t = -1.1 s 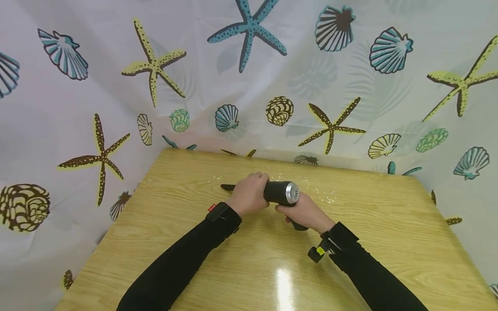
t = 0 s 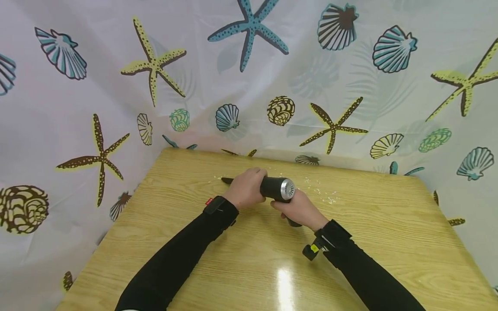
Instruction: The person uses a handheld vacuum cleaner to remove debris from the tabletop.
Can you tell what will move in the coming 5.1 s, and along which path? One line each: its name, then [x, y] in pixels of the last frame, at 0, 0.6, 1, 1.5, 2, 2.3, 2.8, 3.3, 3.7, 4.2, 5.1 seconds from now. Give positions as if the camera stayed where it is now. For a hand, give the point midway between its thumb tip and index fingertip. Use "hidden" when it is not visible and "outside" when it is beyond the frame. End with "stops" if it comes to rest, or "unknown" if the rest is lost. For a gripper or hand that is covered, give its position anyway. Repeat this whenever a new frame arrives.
black and silver handheld vacuum cleaner: [269, 187] [266, 186] [264, 184] [263, 185] [262, 185] [263, 185] [278, 187] [275, 185] [273, 185] [290, 193] [313, 208]
left hand: [266, 188] [263, 186] [260, 185] [259, 185] [258, 185] [259, 185] [273, 187] [271, 185] [269, 185] [284, 192] [304, 205]
right hand: [272, 195] [270, 193] [267, 193] [267, 192] [265, 193] [267, 193] [280, 194] [278, 192] [276, 192] [291, 200] [313, 215]

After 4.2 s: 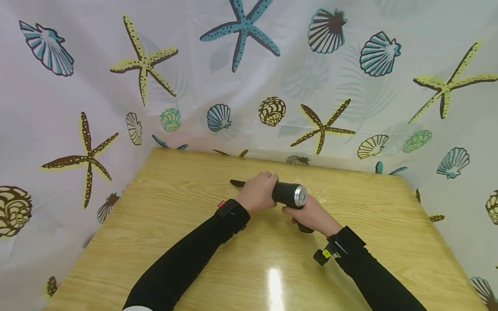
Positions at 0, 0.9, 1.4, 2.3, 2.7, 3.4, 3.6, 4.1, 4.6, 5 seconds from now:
black and silver handheld vacuum cleaner: [282, 193] [303, 206] [309, 210] [298, 198] [296, 195] [295, 192] stops
left hand: [275, 191] [295, 204] [302, 207] [294, 194] [292, 191] [292, 189] stops
right hand: [283, 199] [304, 214] [309, 220] [300, 208] [298, 205] [296, 202] [296, 202] [296, 201] [296, 197] [296, 197]

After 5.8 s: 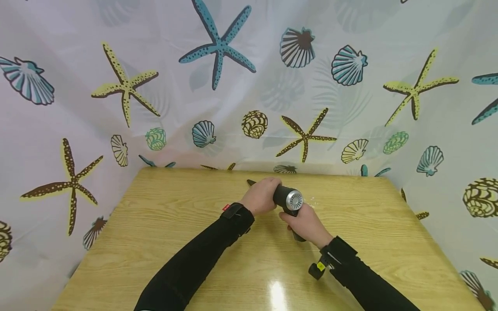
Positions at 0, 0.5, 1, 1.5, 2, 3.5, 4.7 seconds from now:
black and silver handheld vacuum cleaner: [281, 195] [282, 197] [288, 204] [295, 209] [298, 209] [293, 203] [304, 214]
left hand: [278, 194] [278, 195] [282, 201] [289, 206] [293, 206] [290, 200] [297, 211]
right hand: [282, 206] [282, 207] [288, 213] [295, 219] [298, 219] [294, 214] [304, 224]

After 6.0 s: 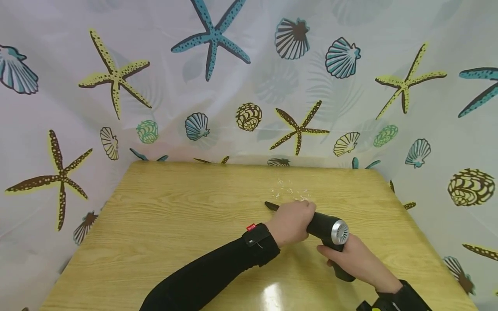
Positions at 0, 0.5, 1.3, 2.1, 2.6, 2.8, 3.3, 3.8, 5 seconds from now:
black and silver handheld vacuum cleaner: [317, 224] [327, 231] [328, 229] [322, 221] [321, 220] [320, 219] [318, 217] [318, 216] [334, 228]
left hand: [306, 219] [315, 226] [316, 223] [313, 217] [312, 215] [312, 214] [310, 212] [309, 211] [324, 222]
right hand: [317, 235] [328, 245] [327, 241] [321, 232] [320, 230] [320, 229] [318, 227] [317, 226] [332, 239]

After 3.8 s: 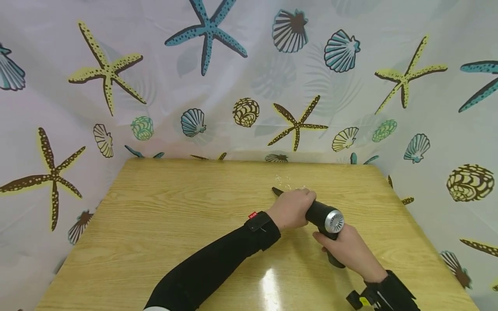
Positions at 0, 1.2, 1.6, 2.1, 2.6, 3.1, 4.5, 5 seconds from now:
black and silver handheld vacuum cleaner: [316, 213] [332, 225] [340, 232] [349, 237] [353, 237] [350, 233] [346, 228] [345, 227]
left hand: [307, 208] [322, 220] [329, 226] [336, 231] [341, 231] [339, 227] [336, 223] [337, 221]
right hand: [315, 223] [330, 236] [339, 246] [349, 251] [353, 251] [349, 248] [344, 241] [344, 240]

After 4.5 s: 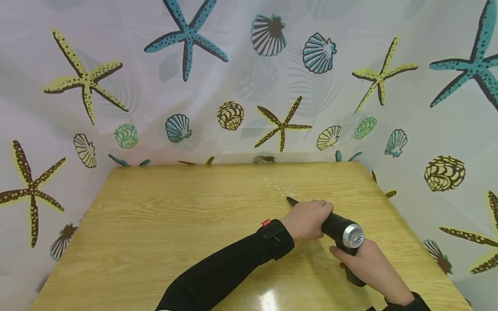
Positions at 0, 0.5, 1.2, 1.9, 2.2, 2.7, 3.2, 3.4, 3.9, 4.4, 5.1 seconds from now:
black and silver handheld vacuum cleaner: [332, 225] [332, 223] [334, 222] [335, 218] [334, 216] [333, 213] [332, 215] [332, 216] [331, 219] [325, 214] [328, 213]
left hand: [323, 220] [323, 218] [325, 217] [326, 213] [326, 212] [325, 209] [323, 210] [322, 211] [321, 212] [316, 209] [318, 207]
right hand: [330, 237] [330, 236] [332, 234] [332, 230] [332, 228] [331, 225] [329, 228] [329, 227] [329, 229] [324, 225] [326, 224]

